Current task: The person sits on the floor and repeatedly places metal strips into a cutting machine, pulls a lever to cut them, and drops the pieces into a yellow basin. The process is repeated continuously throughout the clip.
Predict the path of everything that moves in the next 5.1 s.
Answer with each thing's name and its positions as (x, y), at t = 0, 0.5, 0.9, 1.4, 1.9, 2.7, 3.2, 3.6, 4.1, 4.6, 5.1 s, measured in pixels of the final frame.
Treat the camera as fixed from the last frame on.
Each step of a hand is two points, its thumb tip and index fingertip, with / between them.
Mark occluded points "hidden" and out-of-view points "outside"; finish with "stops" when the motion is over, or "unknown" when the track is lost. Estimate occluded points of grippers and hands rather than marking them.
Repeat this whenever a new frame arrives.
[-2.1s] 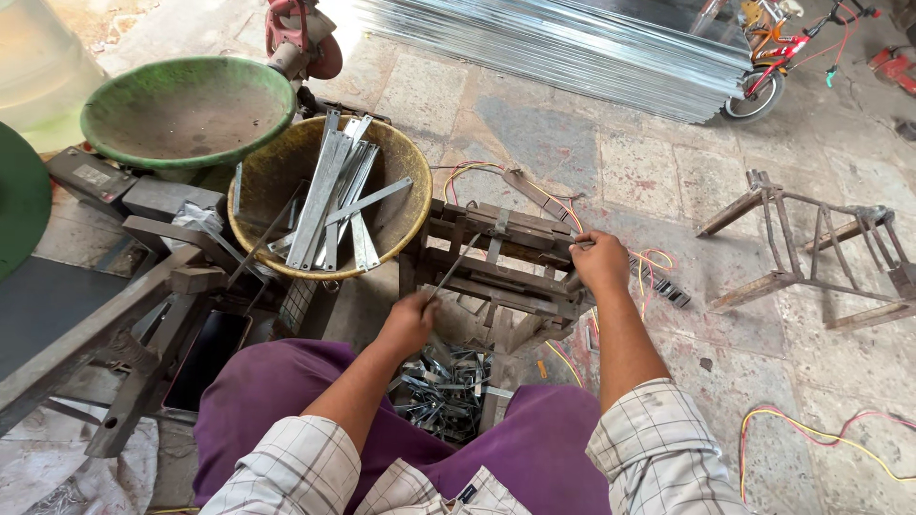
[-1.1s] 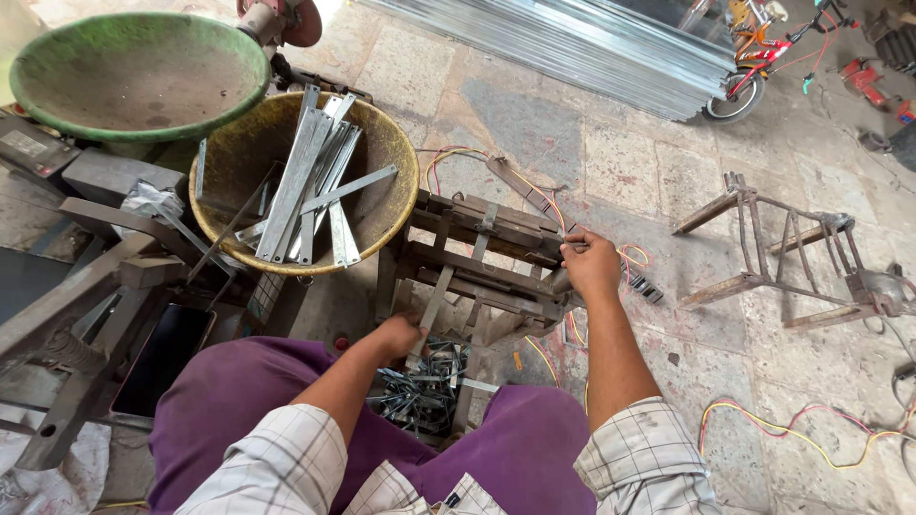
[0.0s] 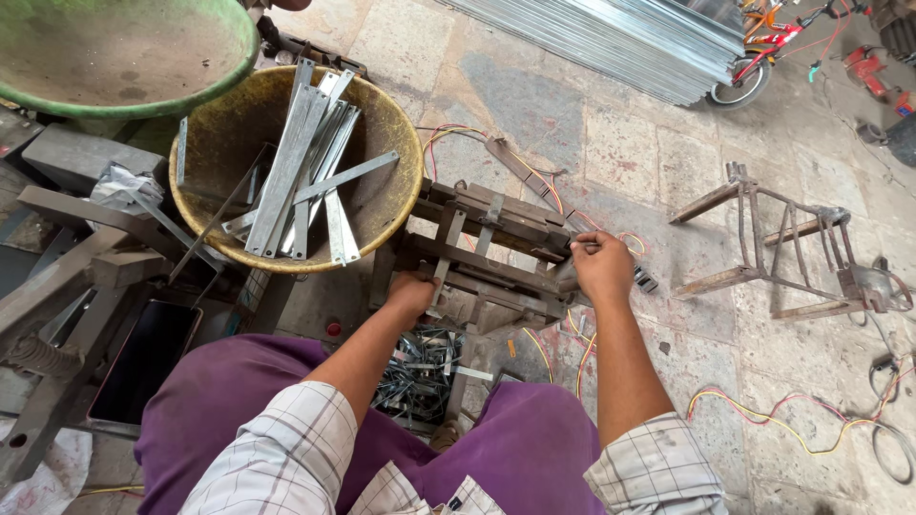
bending machine lever: (584, 248) (574, 276) (564, 310) (572, 249) (573, 254) (573, 254) (584, 247) (588, 249) (588, 248) (565, 299) (583, 284)
flat metal strip: (445, 259) (445, 255) (449, 263) (451, 262) (440, 321) hidden hidden hidden hidden hidden hidden
flat metal strip: hidden hidden hidden hidden hidden (292, 160) (448, 298) (427, 323) (440, 288) (437, 297) (440, 296)
left hand: (439, 279)/(442, 285) (439, 275)/(440, 283) (417, 280)/(415, 280) (435, 294)/(439, 286) (419, 352)/(418, 344) (294, 202)/(295, 199) (426, 333)/(435, 317) (418, 337)/(423, 325) (432, 300)/(431, 282) (432, 292)/(432, 284) (436, 296)/(444, 270)
right hand: (574, 246)/(580, 243) (562, 280)/(564, 276) (528, 347)/(532, 339) (564, 248)/(569, 243) (564, 258)/(571, 245) (564, 260)/(571, 248) (574, 251)/(579, 243) (578, 250)/(584, 243) (576, 248)/(582, 241) (534, 348)/(540, 326) (579, 282)/(581, 279)

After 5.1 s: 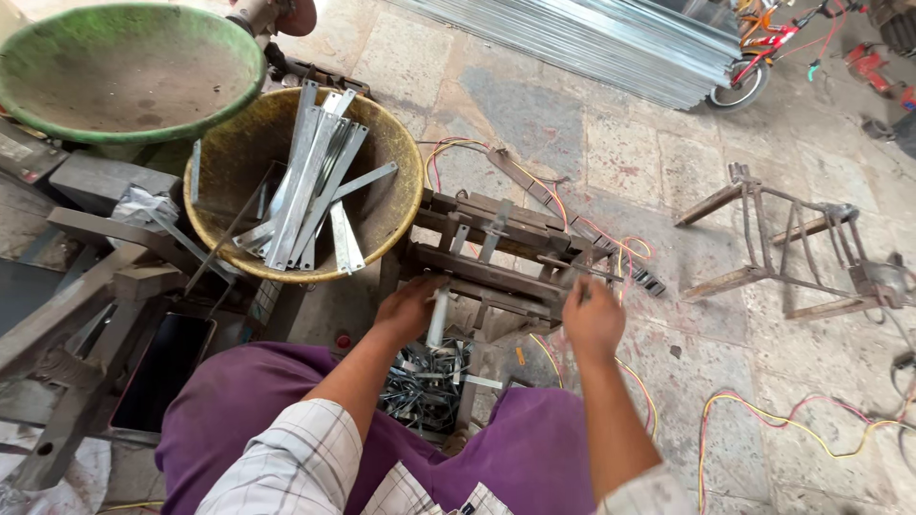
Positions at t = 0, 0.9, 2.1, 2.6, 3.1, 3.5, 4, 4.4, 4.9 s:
bending machine lever: (581, 286) (589, 247) (586, 249) (564, 300) (573, 287) (569, 259) (572, 251) (574, 253) (573, 246)
flat metal strip: (441, 303) (426, 314) (452, 268) (448, 265) (448, 264) (464, 309) hidden hidden hidden
flat metal strip: hidden hidden hidden hidden hidden hidden hidden (299, 176) (384, 132)
left hand: (437, 303)/(443, 277) (422, 322)/(423, 316) (449, 289)/(448, 296) (443, 280)/(443, 296) (435, 303)/(438, 282) (449, 341)/(442, 334) (433, 285)/(444, 277) (327, 211)/(326, 210) (382, 206)/(386, 203)
right hand: (577, 284)/(579, 282) (586, 252)/(587, 243) (577, 250)/(582, 244) (539, 335)/(551, 312) (565, 292)/(573, 281) (562, 269)/(567, 253) (564, 259)/(568, 247) stops

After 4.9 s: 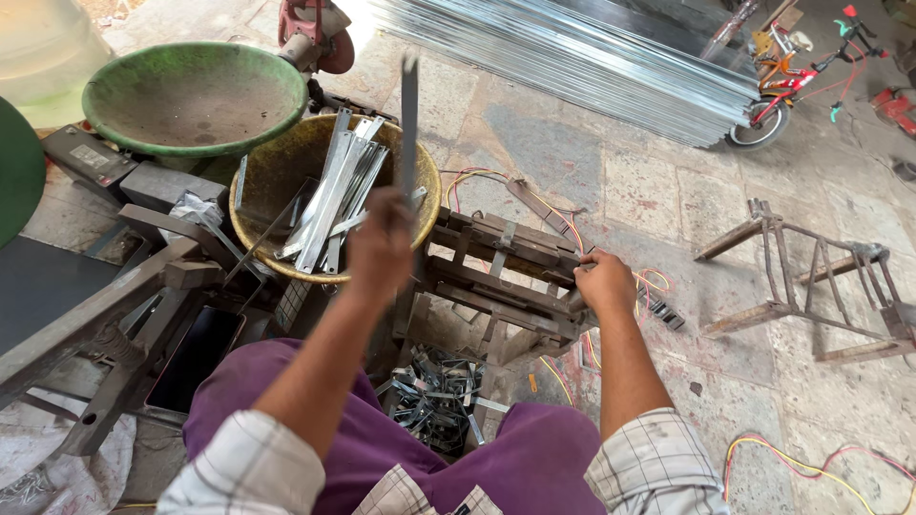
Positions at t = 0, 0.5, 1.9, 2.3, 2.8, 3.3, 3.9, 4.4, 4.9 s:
bending machine lever: (584, 265) (593, 269) (592, 267) (577, 307) (575, 322) (591, 269) (601, 266) stops
flat metal strip: (408, 150) (445, 350) (459, 300) (458, 297) (457, 307) (466, 297) (462, 316) (464, 310) (471, 272)
left hand: (402, 216)/(407, 214) (431, 374)/(437, 360) (450, 311)/(448, 294) (450, 309)/(449, 294) (442, 308)/(457, 282) (472, 301)/(470, 295) (453, 341)/(452, 331) (463, 329)/(454, 322) (469, 295)/(462, 308)
right hand: (577, 272)/(583, 263) (584, 273)/(588, 265) (582, 270)/(588, 263) (567, 314)/(571, 309) (564, 346)/(564, 337) (591, 273)/(594, 263) (591, 268)/(598, 265) stops

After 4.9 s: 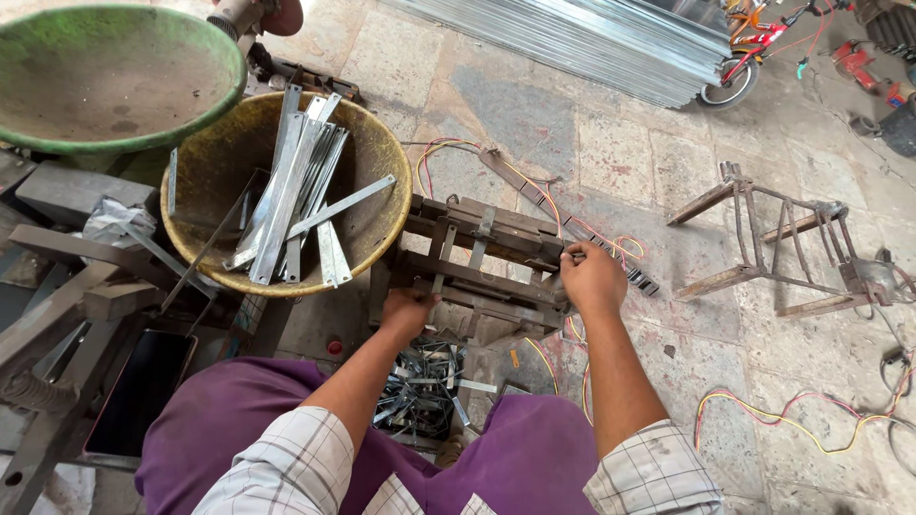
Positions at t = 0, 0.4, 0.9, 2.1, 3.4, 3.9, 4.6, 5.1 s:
bending machine lever: (575, 257) (564, 282) (557, 320) (561, 265) (573, 258) stops
flat metal strip: hidden hidden hidden hidden (424, 350) (419, 346) (431, 309) (432, 300)
left hand: (440, 294)/(433, 307) (436, 292)/(433, 300) (409, 307)/(415, 288) (331, 228)/(332, 215) (407, 379)/(412, 371) (408, 369)/(409, 355) (421, 326)/(420, 309) (423, 318)/(420, 298)
right hand: (565, 257)/(570, 255) (555, 286)/(560, 285) (539, 353)/(531, 344) (552, 271)/(559, 258) (562, 263)/(569, 253) (563, 261)/(568, 254) stops

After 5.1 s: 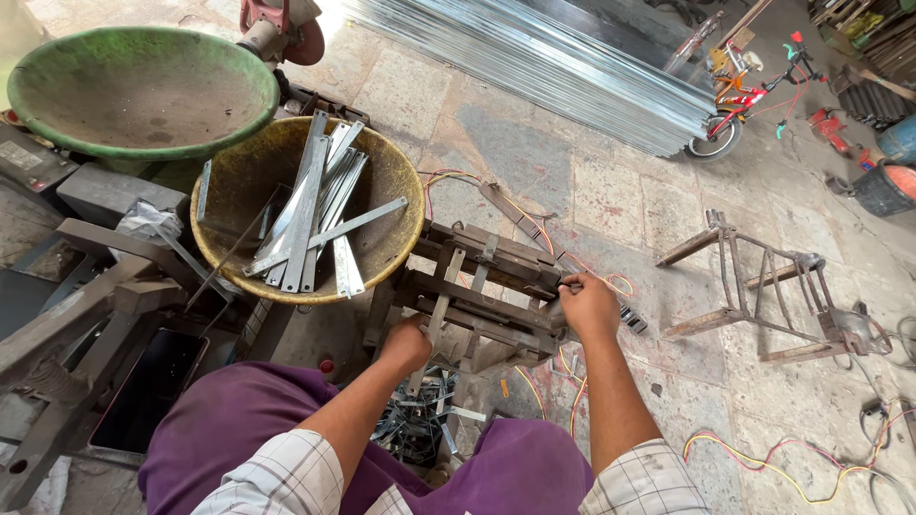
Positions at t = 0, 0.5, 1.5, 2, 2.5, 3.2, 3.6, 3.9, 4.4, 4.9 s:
bending machine lever: (571, 288) (551, 340) (571, 285) (573, 287) (573, 285) (570, 285) (555, 332) (553, 349) (562, 290) (562, 291)
flat metal strip: (437, 319) (430, 334) (450, 327) (418, 336) (430, 338) (441, 297) (441, 292) (445, 300) (447, 295) (438, 395)
left hand: (426, 336)/(424, 317) (422, 326)/(421, 316) (446, 340)/(443, 333) (417, 366)/(413, 367) (424, 357)/(421, 353) (434, 316)/(431, 323) (431, 310)/(428, 322) (417, 316)/(416, 303) (435, 329)/(436, 320) (424, 394)/(422, 371)
right hand: (562, 290)/(565, 284) (530, 377)/(534, 361) (568, 292)/(567, 282) (570, 292)/(572, 281) (566, 291)/(570, 282) (565, 286)/(568, 282) (547, 338)/(550, 331) (525, 398)/(518, 381) (554, 300)/(558, 287) (553, 298)/(558, 284)

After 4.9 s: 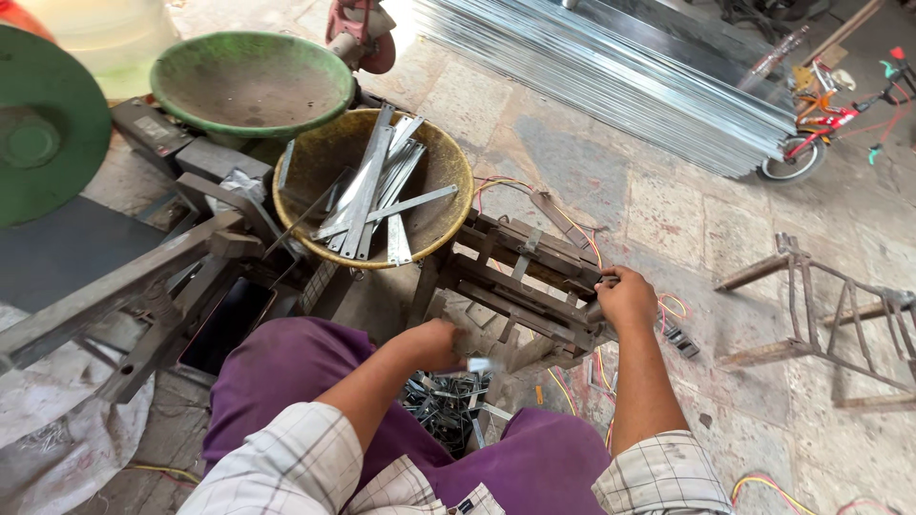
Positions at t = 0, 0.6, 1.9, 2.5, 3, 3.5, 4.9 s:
bending machine lever: (607, 282) (609, 283) (616, 276) (610, 295) (593, 338) (610, 279) (619, 278)
flat metal strip: (368, 190) (372, 178) (476, 304) (482, 298) (476, 311) (492, 304) (473, 320)
left hand: (463, 361)/(464, 341) (367, 209)/(361, 202) (458, 331)/(458, 324) (469, 315)/(470, 307) (452, 297)/(457, 285) (488, 307)/(494, 295) (463, 340)/(464, 342)
right hand: (597, 287)/(604, 275) (601, 286)/(606, 275) (607, 278)/(615, 271) (601, 299)/(608, 292) (564, 377)/(557, 360) (598, 284)/(610, 274) (611, 278)/(618, 273)

